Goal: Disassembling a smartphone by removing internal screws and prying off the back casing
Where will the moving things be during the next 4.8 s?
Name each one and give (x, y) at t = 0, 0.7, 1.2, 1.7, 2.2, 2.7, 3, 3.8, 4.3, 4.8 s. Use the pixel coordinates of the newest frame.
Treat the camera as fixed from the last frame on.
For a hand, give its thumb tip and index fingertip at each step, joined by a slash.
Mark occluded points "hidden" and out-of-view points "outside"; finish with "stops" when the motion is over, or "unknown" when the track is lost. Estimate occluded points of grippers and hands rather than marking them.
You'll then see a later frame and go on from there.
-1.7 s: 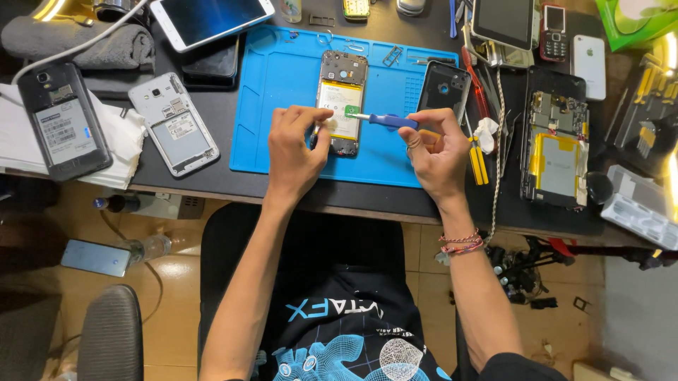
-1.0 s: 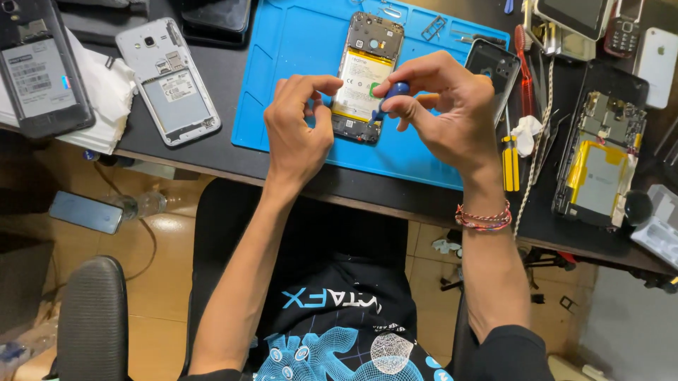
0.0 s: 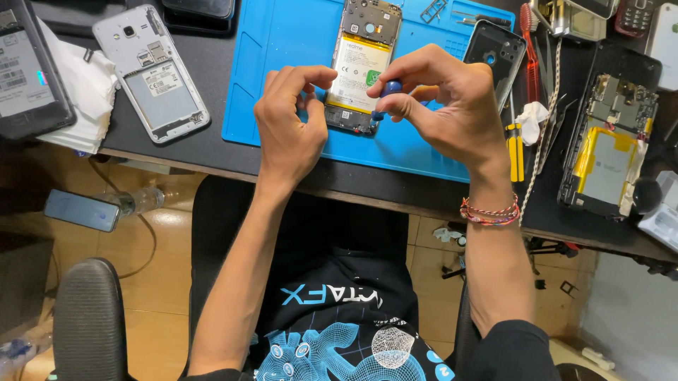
blue-handled small screwdriver: (387, 96) (389, 98) (387, 104) (381, 108) (371, 105) (381, 109) (402, 102) (396, 102) (394, 103) (387, 108)
left hand: (307, 102)/(332, 77) (388, 118)/(373, 105) (376, 122)/(383, 103) (379, 126)/(389, 109) (389, 123)/(376, 101) (366, 123)/(407, 39) (406, 119)/(385, 32) (404, 122)/(396, 52) (386, 125)/(409, 50) (367, 125)/(412, 45)
right hand: (374, 99)/(386, 82) (359, 123)/(403, 102) (380, 108)/(385, 92) (383, 106)/(379, 92) (359, 119)/(376, 103) (372, 111)/(373, 96) (377, 112)/(397, 98) (374, 120)/(404, 98) (372, 112)/(396, 98) (389, 98)/(378, 92)

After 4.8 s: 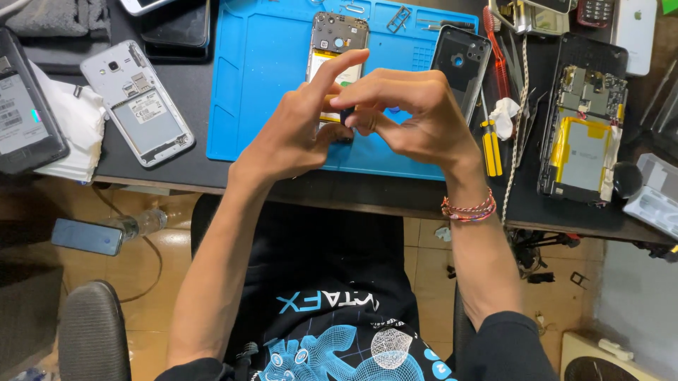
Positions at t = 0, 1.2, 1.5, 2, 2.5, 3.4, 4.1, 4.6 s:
blue-handled small screwdriver: (347, 116) (337, 117) (351, 103) (361, 106) (370, 91) stops
left hand: (338, 134)/(366, 57) (340, 134)/(365, 72) (298, 128)/(332, 80) (343, 133)/(343, 129) (340, 125)/(335, 120) stops
right hand: (349, 107)/(337, 103) (318, 130)/(352, 120) (330, 114)/(354, 100) (364, 95)/(375, 74) (383, 77)/(401, 58) (382, 87)/(401, 63) stops

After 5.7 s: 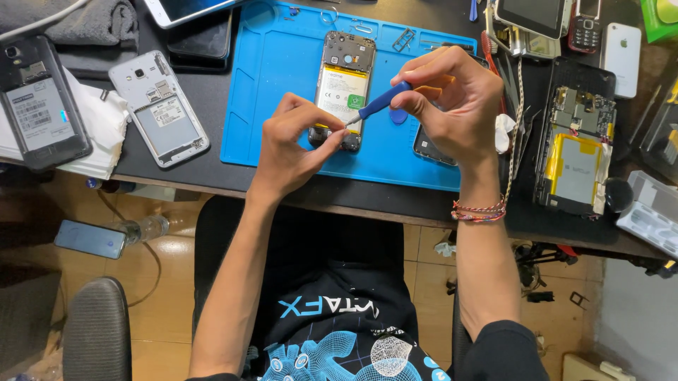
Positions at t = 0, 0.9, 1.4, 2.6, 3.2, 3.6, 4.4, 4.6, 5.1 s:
blue-handled small screwdriver: (379, 103) (381, 102) (381, 102) (380, 103) (381, 99) (379, 100) (377, 101) (378, 100) (366, 120)
left hand: (346, 131)/(340, 130) (345, 127)/(342, 127) (344, 127)/(342, 126) (344, 127)/(341, 127) (344, 126)/(339, 128) (344, 125)/(339, 126) (345, 125)/(340, 126) (348, 136)/(341, 122) (291, 100)/(304, 99)
right hand: (392, 101)/(409, 80) (396, 99)/(415, 80) (396, 99)/(417, 79) (393, 96)/(414, 82) (397, 92)/(409, 84) (397, 90)/(409, 84) (386, 104)/(402, 75) (386, 102)/(402, 73) (362, 132)/(370, 99)

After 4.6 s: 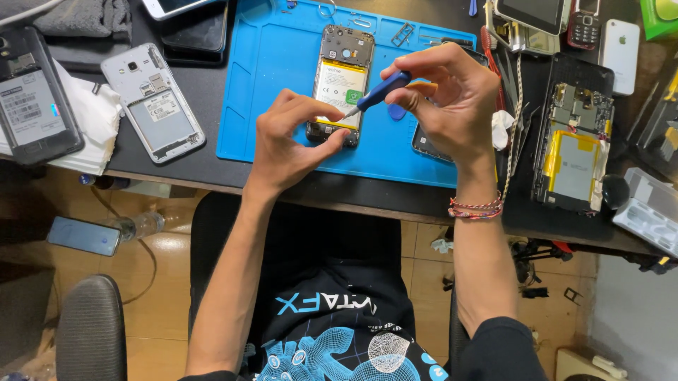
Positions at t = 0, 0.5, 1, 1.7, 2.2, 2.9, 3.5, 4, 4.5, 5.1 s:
blue-handled small screwdriver: (377, 94) (365, 114) (354, 117) (352, 115) (347, 121) (348, 116) (336, 112) (338, 113) (351, 114) (354, 115)
left hand: (346, 130)/(339, 116) (288, 94)/(302, 93) (285, 93)/(299, 89) (356, 132)/(348, 115) (346, 130)/(349, 120) (356, 139)/(348, 99) (351, 135)/(336, 86) (352, 142)/(328, 64) (356, 138)/(335, 68) (353, 127)/(336, 71)
right hand: (385, 96)/(402, 66) (360, 126)/(369, 93) (347, 130)/(357, 100) (336, 125)/(360, 107) (344, 117)/(337, 110) (330, 122)/(338, 110) (319, 120)/(337, 108) (323, 127)/(343, 114) (329, 132)/(347, 113) (332, 122)/(344, 109)

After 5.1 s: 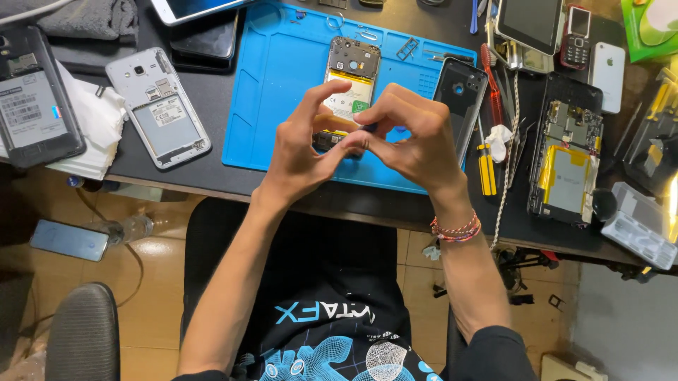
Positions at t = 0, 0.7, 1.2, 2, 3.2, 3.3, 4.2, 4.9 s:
blue-handled small screwdriver: (368, 128) (355, 126) (361, 125) (368, 125) (367, 128) (373, 122) (370, 111) (380, 109)
left hand: (364, 139)/(352, 85) (360, 138)/(356, 104) (358, 144)/(357, 104) (312, 137)/(314, 87) (355, 142)/(359, 103) (337, 131)/(340, 89) (307, 123)/(317, 102) (346, 123)/(334, 103)
right hand: (346, 134)/(358, 121) (342, 139)/(351, 112) (344, 136)/(354, 118) (352, 134)/(368, 119) (346, 142)/(368, 119) (353, 134)/(374, 115) (366, 114)/(390, 99) (379, 110)/(402, 94)

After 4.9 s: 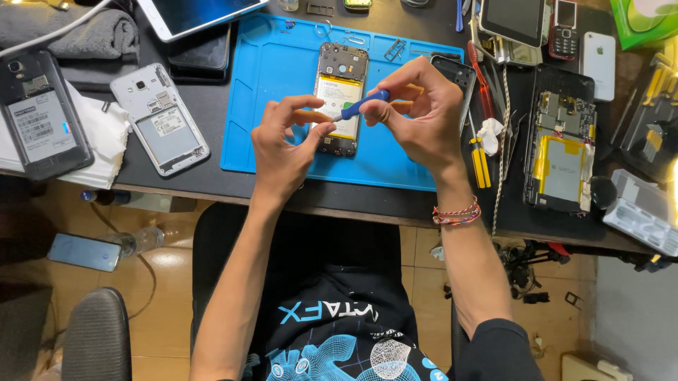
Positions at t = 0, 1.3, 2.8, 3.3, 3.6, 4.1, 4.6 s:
blue-handled small screwdriver: (361, 106) (355, 104) (293, 37) outside (418, 3) (396, 19) (383, 26)
left hand: (334, 123)/(321, 104) (316, 115)/(306, 103) (225, 34)/(226, 32) outside outside outside outside
right hand: (361, 107)/(382, 91) (357, 109)/(365, 96) (297, 41)/(300, 21) outside outside/(434, 1) (405, 3)/(408, 15) (390, 15)/(395, 19)

